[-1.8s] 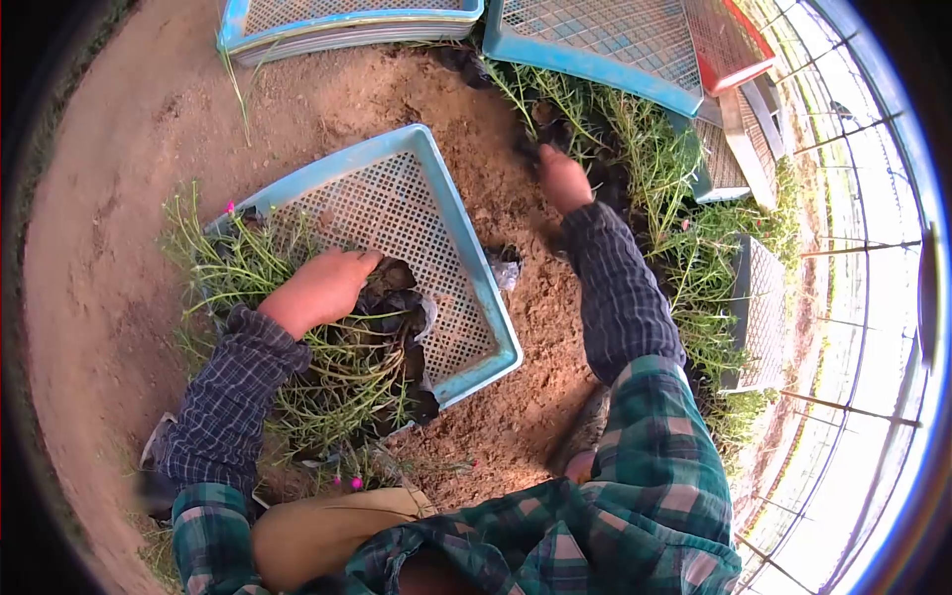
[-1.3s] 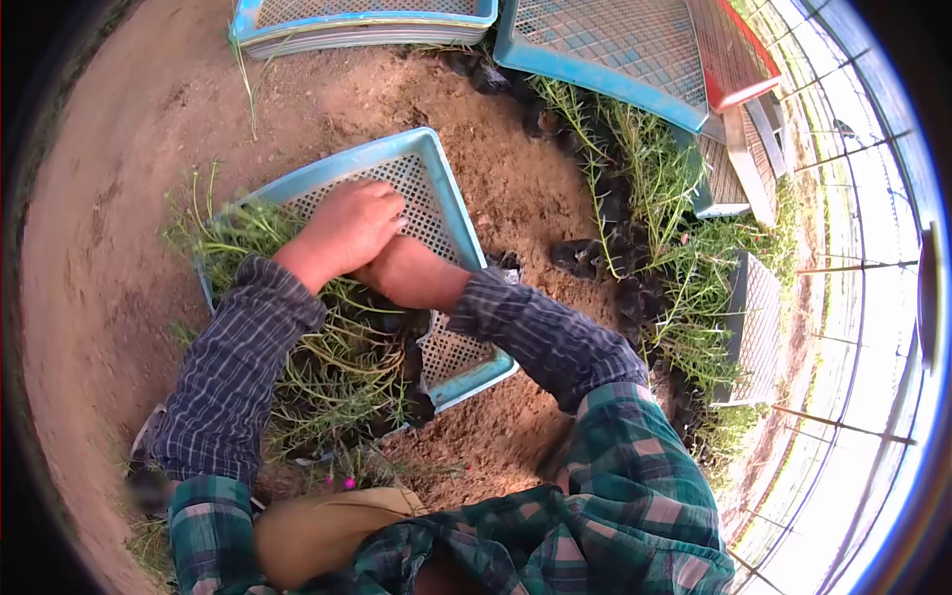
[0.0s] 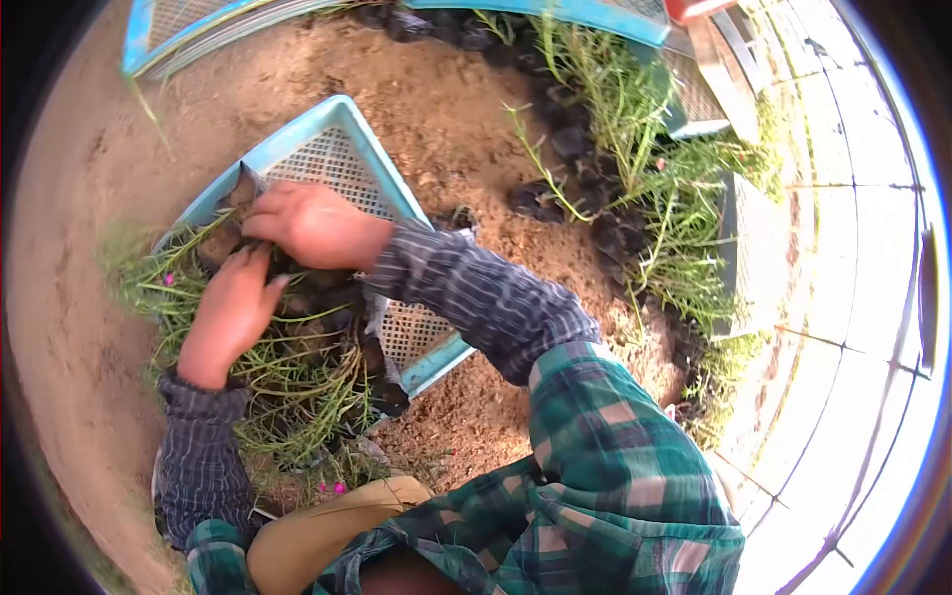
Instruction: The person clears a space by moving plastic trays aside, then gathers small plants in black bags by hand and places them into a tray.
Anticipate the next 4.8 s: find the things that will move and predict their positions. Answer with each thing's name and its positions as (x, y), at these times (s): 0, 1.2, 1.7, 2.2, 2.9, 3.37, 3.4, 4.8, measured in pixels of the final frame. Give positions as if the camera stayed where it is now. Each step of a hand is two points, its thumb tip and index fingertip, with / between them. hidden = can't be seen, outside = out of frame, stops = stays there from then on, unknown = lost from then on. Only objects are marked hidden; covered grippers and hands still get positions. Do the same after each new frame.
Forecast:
bunch of plants in black bags: (234, 216) (291, 221) (270, 220) stops
bunch of flowering plants in black bags: (622, 241) (614, 243) (593, 283) (546, 292) (443, 387) (456, 361) (456, 361) (462, 351)
bunch of flowering plants in black bags: hidden hidden hidden hidden (644, 260) (626, 246) (623, 244) (635, 267)
left hand: (277, 278)/(267, 249) (292, 223)/(279, 205) (405, 318)/(399, 297) (385, 296)/(381, 277) (467, 380)/(491, 344) (466, 380)/(481, 338) (466, 380)/(480, 336) (485, 382)/(469, 342)
right hand: (286, 239)/(272, 232) (628, 250)/(626, 248) (608, 296)/(614, 293) (551, 302)/(550, 291) (618, 297)/(636, 281) (617, 276)/(622, 269) (612, 276)/(619, 268) (671, 273)/(646, 276)

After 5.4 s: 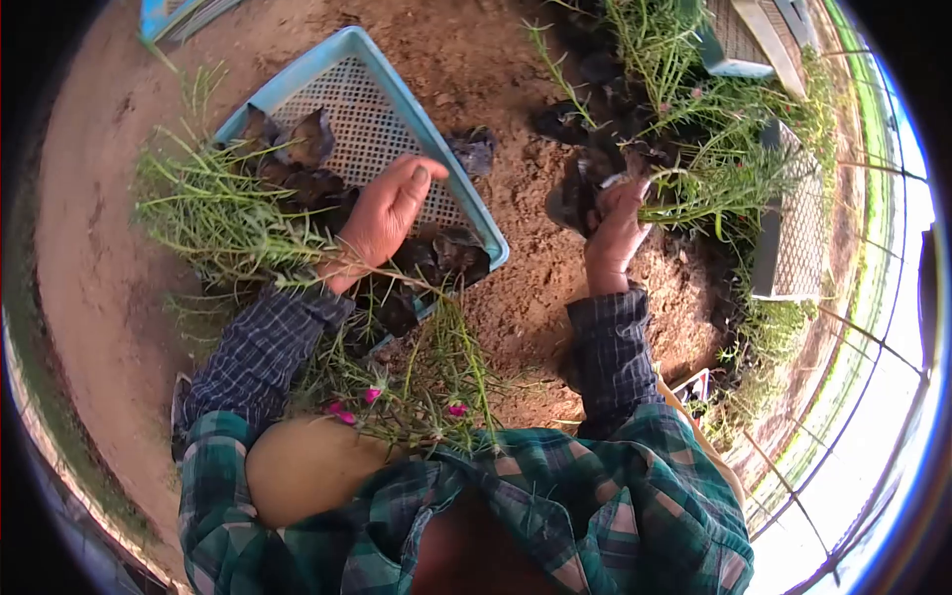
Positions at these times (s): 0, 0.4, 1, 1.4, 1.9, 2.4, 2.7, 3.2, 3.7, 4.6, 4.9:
bunch of flowering plants in black bags: (589, 193) (432, 187) (431, 220) (402, 226) (392, 232) (392, 232) (392, 232) hidden hidden hidden hidden
bunch of flowering plants in black bags: hidden hidden (670, 144) (652, 120) (656, 122) (659, 142) (584, 113) (442, 163) (436, 174) (434, 176) (432, 193)
bunch of flowering plants in black bags: hidden hidden hidden hidden hidden hidden hidden (656, 83) (656, 83) (649, 102) (644, 117)
left hand: (426, 173)/(442, 175) (410, 157)/(410, 132) (443, 231)/(441, 189) (431, 207)/(420, 174) (416, 188)/(397, 190) (412, 183)/(393, 190) (344, 129)/(371, 150) (425, 155)/(417, 133) (437, 194)/(424, 145) (432, 188)/(420, 148) (432, 188)/(413, 154)
right hand: (647, 178)/(617, 203) (448, 259)/(445, 250) (638, 201)/(644, 173) (649, 111)/(661, 106) (661, 113)/(658, 116) (675, 138)/(672, 155) (600, 77)/(595, 100) (494, 217)/(477, 205) (610, 87)/(630, 78) (644, 97)/(651, 96) (654, 100)/(650, 101)

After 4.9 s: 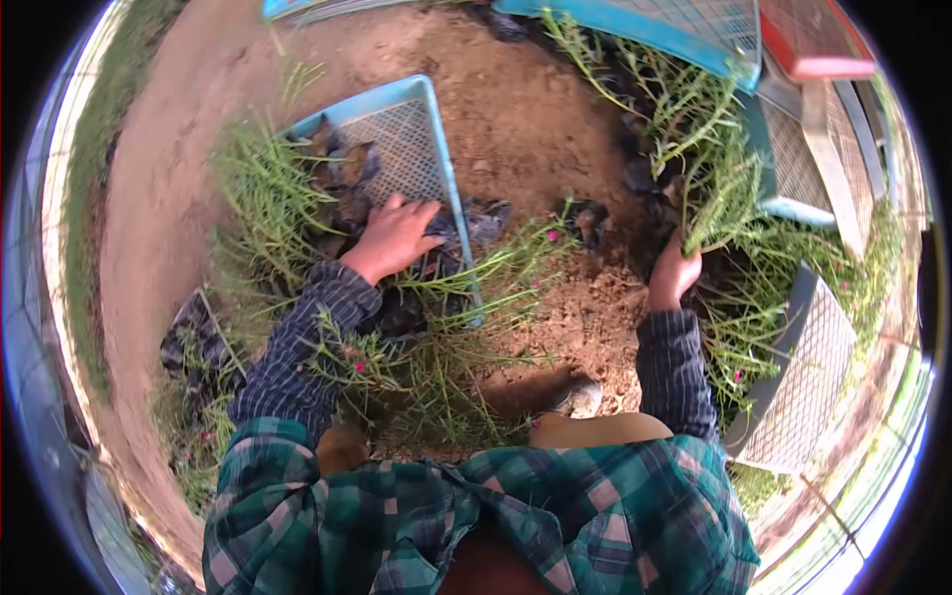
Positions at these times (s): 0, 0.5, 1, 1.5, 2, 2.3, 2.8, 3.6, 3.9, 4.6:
bunch of flowering plants in black bags: (666, 238) (406, 137) (413, 198) (419, 181) (420, 183) (425, 195) (417, 191) stops
bunch of plants in black bags: hidden hidden (667, 176) (674, 172) (663, 184) (646, 179) (412, 101) (413, 148) stops
bunch of plants in black bags: hidden hidden hidden hidden hidden hidden (634, 126) (648, 127) (665, 182) (674, 184)
left hand: (435, 242)/(432, 206) (357, 178)/(353, 160) (433, 197)/(439, 155) (437, 197)/(444, 155) (435, 198)/(440, 163) (434, 205)/(433, 165) (358, 127)/(371, 115) (399, 158)/(401, 133) (394, 161)/(394, 138) (387, 164)/(389, 143)
right hand: (682, 223)/(681, 224) (389, 158)/(390, 134) (602, 219)/(611, 204) (679, 153)/(686, 162) (648, 182)/(673, 174) (651, 162)/(653, 159) (401, 103)/(407, 90) (623, 127)/(635, 111) (671, 163)/(672, 172) (681, 169)/(678, 175)

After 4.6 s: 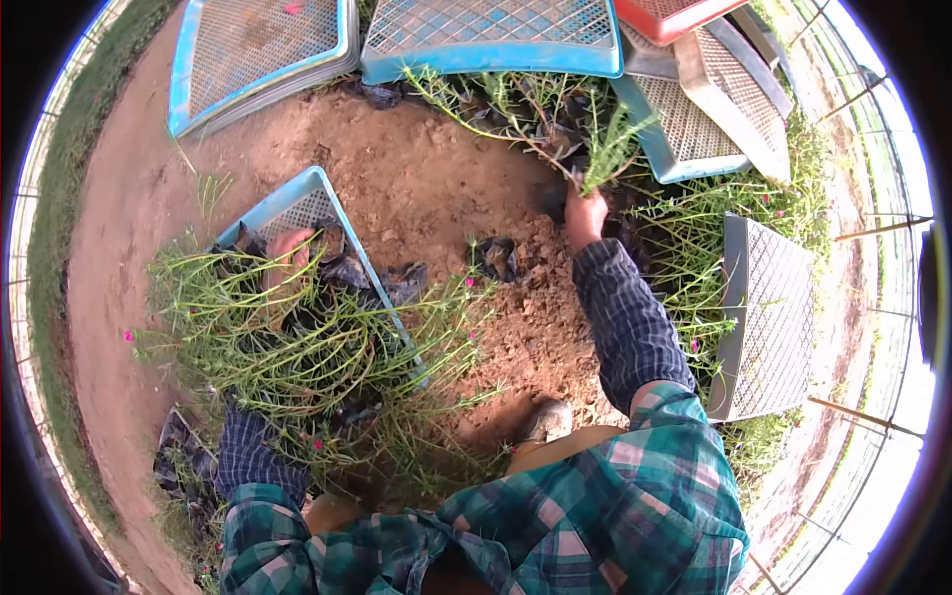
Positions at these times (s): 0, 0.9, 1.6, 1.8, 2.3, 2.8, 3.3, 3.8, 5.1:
bunch of plants in black bags: (565, 193) (228, 179) (289, 213) (289, 213) (289, 213) hidden hidden hidden hidden
small plant in black bag: hidden hidden (559, 131) (532, 123) (522, 162) (298, 224) (291, 227) (287, 228) hidden
bunch of plants in black bags: hidden hidden hidden hidden hidden (516, 104) (482, 105) (497, 128) (221, 306)
left hand: (303, 258)/(301, 238) (299, 279)/(300, 260) (161, 374)/(161, 356) (276, 353)/(284, 340) (391, 233)/(390, 210) (294, 268)/(280, 242) (298, 273)/(283, 246) (297, 273)/(282, 246) (273, 422)/(265, 387)
right hand: (574, 175)/(574, 181) (281, 210)/(275, 208) (539, 160)/(570, 141) (519, 131)/(551, 113) (523, 158)/(534, 168) (475, 208)/(466, 195) (445, 112)/(475, 97) (492, 129)/(495, 105) (172, 293)/(192, 305)

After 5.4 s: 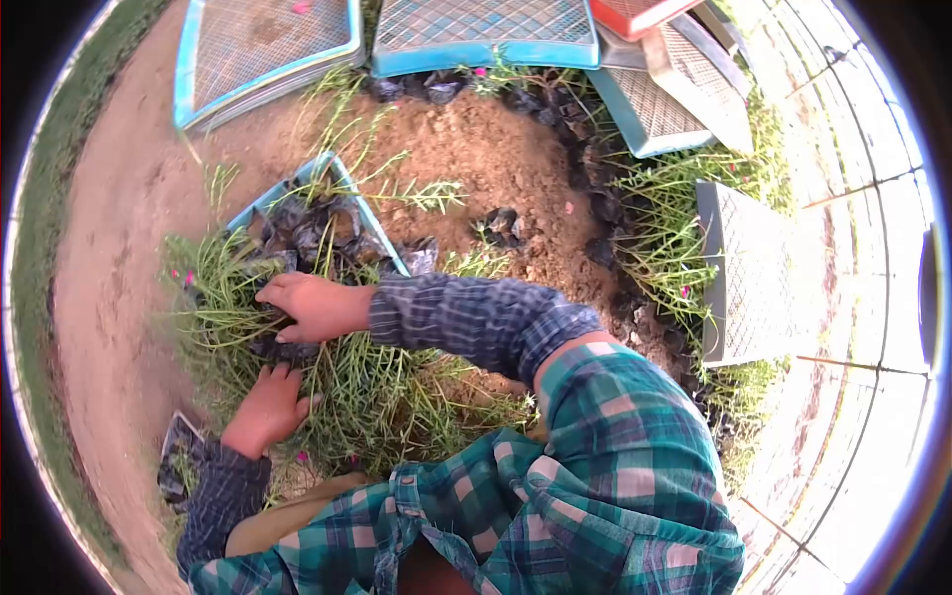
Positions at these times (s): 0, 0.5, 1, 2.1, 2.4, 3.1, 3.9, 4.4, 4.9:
blue perforated plastic tray: (320, 283) (320, 283) (320, 283) (320, 283) (320, 283) (329, 295) (206, 471) (214, 461) (231, 433)
bunch of flowering plants in black bags: (533, 101) (535, 100) (526, 94) (194, 290) (236, 313) (248, 279) (248, 279) hidden hidden
left hand: (311, 403)/(296, 377) (305, 393)/(294, 373) (315, 405)/(300, 377) (151, 397)/(155, 386) (170, 386)/(174, 382) (230, 366)/(227, 351) (204, 543)/(198, 539) (198, 545)/(191, 542) (75, 400)/(62, 393)
right hand: (284, 330)/(272, 294) (534, 119)/(553, 107) (545, 97)/(549, 89) (162, 274)/(149, 240) (206, 328)/(173, 299) (388, 223)/(400, 222) (199, 420)/(200, 409) (244, 354)/(236, 342) (696, 245)/(705, 235)

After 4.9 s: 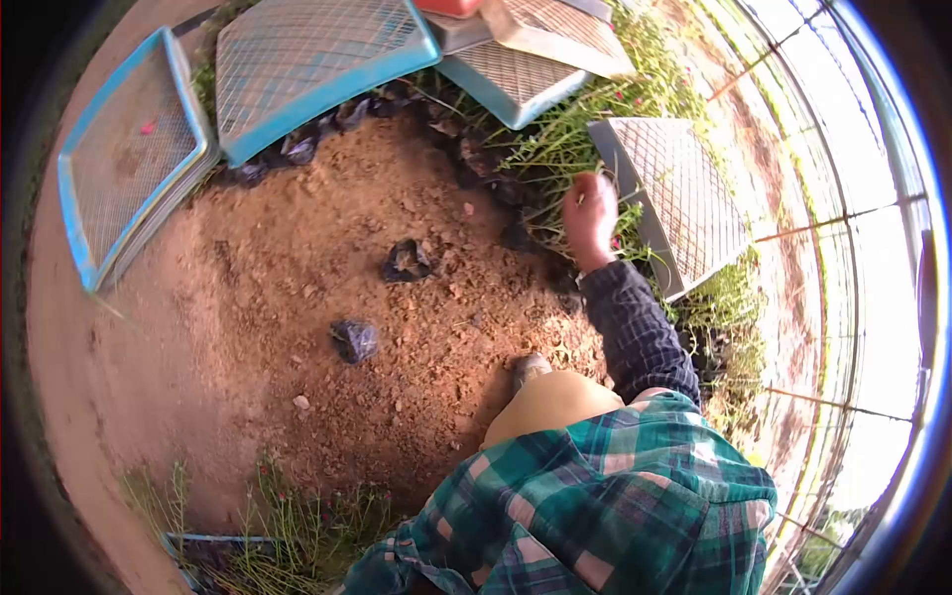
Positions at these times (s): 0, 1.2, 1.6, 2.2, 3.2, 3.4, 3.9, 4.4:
grey perforated plastic tray: (677, 201) (768, 151) (400, 157) (366, 307) (381, 290) (398, 282) (407, 278) (407, 278)
bunch of flowering plants in black bags: (521, 235) (521, 235) (523, 234) (526, 232) (549, 271) (502, 280) (425, 367) (419, 364)
crumpled black soil bag: (353, 341) (449, 398) (503, 405) stops
right hand: (607, 191)/(613, 177) (763, 187)/(785, 189) (577, 220)/(560, 217) (529, 223)/(548, 212) (587, 233)/(580, 252) (556, 239)/(546, 268) (416, 360)/(419, 351) (415, 362)/(412, 357)

